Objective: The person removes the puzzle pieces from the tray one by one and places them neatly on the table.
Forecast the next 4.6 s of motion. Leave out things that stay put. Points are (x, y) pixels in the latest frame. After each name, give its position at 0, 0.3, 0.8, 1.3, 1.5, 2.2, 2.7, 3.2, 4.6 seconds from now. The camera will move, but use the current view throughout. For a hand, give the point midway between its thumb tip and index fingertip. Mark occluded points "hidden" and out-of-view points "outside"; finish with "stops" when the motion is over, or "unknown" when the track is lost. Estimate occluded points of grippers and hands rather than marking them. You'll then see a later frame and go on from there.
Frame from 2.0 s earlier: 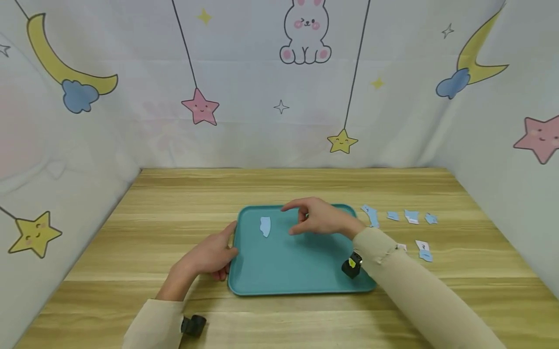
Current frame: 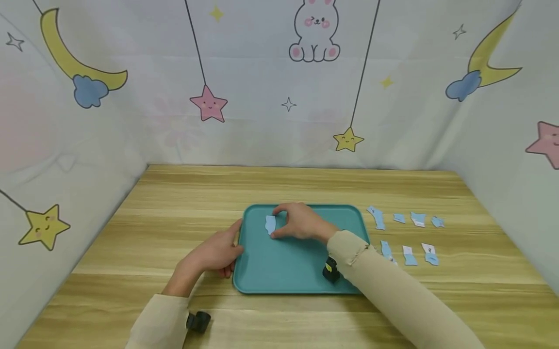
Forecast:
light blue puzzle piece: (271, 224) (270, 224) (274, 223) (288, 223) (293, 222) (305, 224) (315, 225) (329, 227) (365, 229)
right hand: (267, 224) (267, 224) (271, 222) (285, 221) (290, 222) (302, 223) (313, 224) (326, 226) (362, 229)

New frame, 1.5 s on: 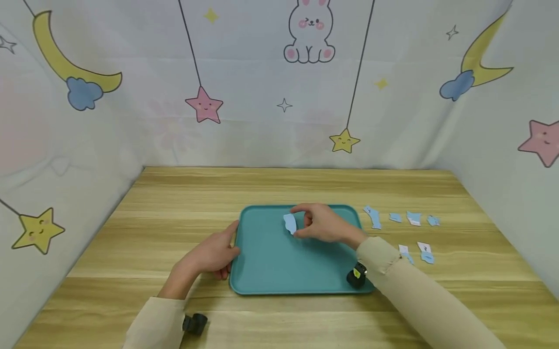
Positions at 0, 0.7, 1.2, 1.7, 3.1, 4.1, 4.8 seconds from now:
light blue puzzle piece: (290, 223) (301, 224) (312, 225) (325, 227) (362, 229) (387, 230) (409, 235)
right hand: (287, 223) (298, 223) (309, 224) (322, 226) (358, 229) (382, 230) (405, 235)

